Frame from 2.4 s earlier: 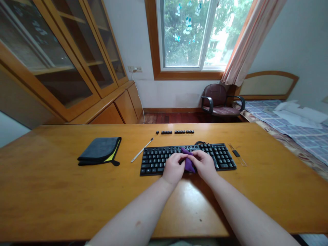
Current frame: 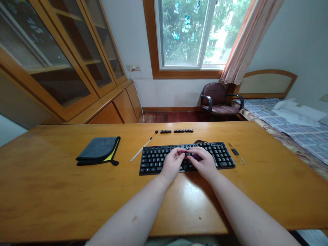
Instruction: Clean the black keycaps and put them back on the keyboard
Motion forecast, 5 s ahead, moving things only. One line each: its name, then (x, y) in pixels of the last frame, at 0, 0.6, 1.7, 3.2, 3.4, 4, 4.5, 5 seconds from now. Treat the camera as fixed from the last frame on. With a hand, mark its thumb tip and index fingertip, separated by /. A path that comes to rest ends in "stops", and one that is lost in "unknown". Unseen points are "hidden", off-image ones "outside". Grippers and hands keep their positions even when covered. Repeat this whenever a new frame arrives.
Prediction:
black keycap: (186, 153) (195, 144) (195, 144) (196, 146) hidden hidden hidden hidden
black keycap: (192, 131) (192, 131) (192, 131) (192, 131) (192, 130) (193, 130) (188, 153) (187, 155)
left hand: (185, 153)/(185, 151) (189, 162)/(187, 149) unknown
right hand: (189, 156)/(186, 152) (198, 147)/(195, 142) (197, 145)/(195, 143) (196, 130)/(196, 128) (193, 130)/(193, 126) (194, 131)/(195, 131) (192, 155)/(191, 153) (190, 157)/(188, 156)

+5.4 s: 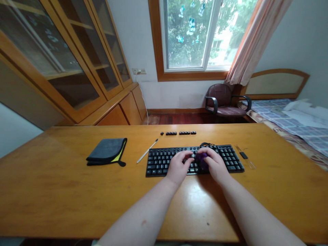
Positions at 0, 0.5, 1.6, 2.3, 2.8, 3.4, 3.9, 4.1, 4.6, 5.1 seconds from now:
purple cleaning cloth: (202, 160) (196, 163) (196, 167) (196, 161) (196, 164) (199, 166) (199, 165) (198, 164) (193, 159) (197, 166)
right hand: (204, 157)/(198, 154) (196, 158)/(192, 151) (196, 158)/(194, 157) (199, 155)/(195, 151) (198, 157)/(194, 152) (198, 156)/(197, 157) (197, 156)/(196, 157) (199, 154)/(196, 153) (195, 161)/(191, 154) (195, 157)/(193, 154)

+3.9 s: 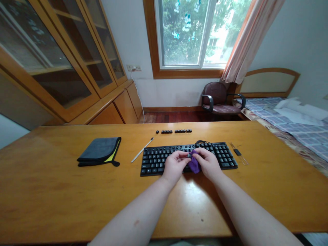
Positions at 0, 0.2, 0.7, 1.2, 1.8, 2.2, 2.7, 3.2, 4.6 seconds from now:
purple cleaning cloth: (194, 163) (193, 161) (188, 157) (192, 164) (192, 164) (198, 163) (197, 160) hidden hidden
black keycap: (190, 155) (188, 154) (185, 156) (188, 156) (188, 156) (189, 154) (188, 153) (187, 154) (193, 145)
right hand: (192, 154)/(191, 155) (194, 152)/(191, 151) (190, 159)/(186, 152) (190, 155)/(188, 152) (191, 154)/(189, 152) (196, 151)/(193, 153) (192, 159)/(187, 152) (192, 160)/(186, 157) (197, 146)/(193, 146)

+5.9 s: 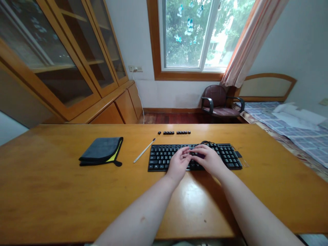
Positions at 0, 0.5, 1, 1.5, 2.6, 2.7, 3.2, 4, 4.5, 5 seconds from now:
purple cleaning cloth: (199, 156) (201, 157) (195, 165) (194, 164) (195, 162) (194, 162) (196, 167) (194, 163) (198, 162) (203, 166)
right hand: (192, 155)/(190, 151) (200, 158)/(197, 148) (200, 153)/(197, 150) (195, 157)/(192, 152) (196, 155)/(192, 154) (195, 156)/(192, 154) (193, 158)/(193, 156) (191, 158)/(191, 154) (198, 152)/(196, 155) (202, 155)/(197, 156)

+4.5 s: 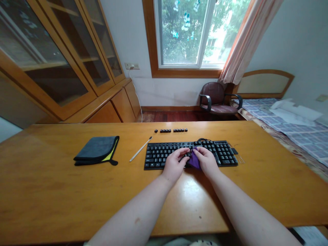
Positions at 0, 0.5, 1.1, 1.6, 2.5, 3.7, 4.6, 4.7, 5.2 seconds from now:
purple cleaning cloth: (194, 160) (199, 164) hidden hidden hidden hidden (188, 152) stops
black keycap: (189, 154) (185, 149) (193, 146) (192, 141) (191, 143) hidden hidden hidden hidden
black keycap: (186, 130) (186, 130) (186, 130) (186, 130) (186, 130) (185, 150) stops
left hand: (188, 158)/(188, 149) (184, 154)/(184, 142) (189, 159)/(188, 145) (190, 167)/(187, 150) unknown
right hand: (194, 150)/(193, 153) (198, 153)/(194, 154) (195, 149)/(191, 145) (193, 141)/(192, 142) (191, 143)/(192, 143) unknown

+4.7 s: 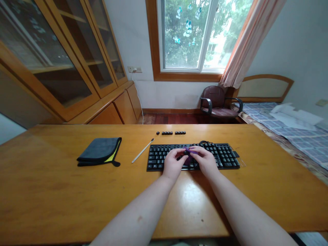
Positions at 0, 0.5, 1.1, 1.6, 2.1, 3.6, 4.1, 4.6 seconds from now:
purple cleaning cloth: (190, 155) (191, 154) (188, 165) (187, 163) (186, 159) (191, 159) (196, 160) (198, 158)
right hand: (192, 153)/(189, 152) (189, 155)/(188, 148) (190, 155)/(188, 154) (190, 153)/(189, 152) (189, 155)/(188, 149) (187, 158)/(188, 155) (195, 149)/(196, 151) (191, 156)/(187, 152)

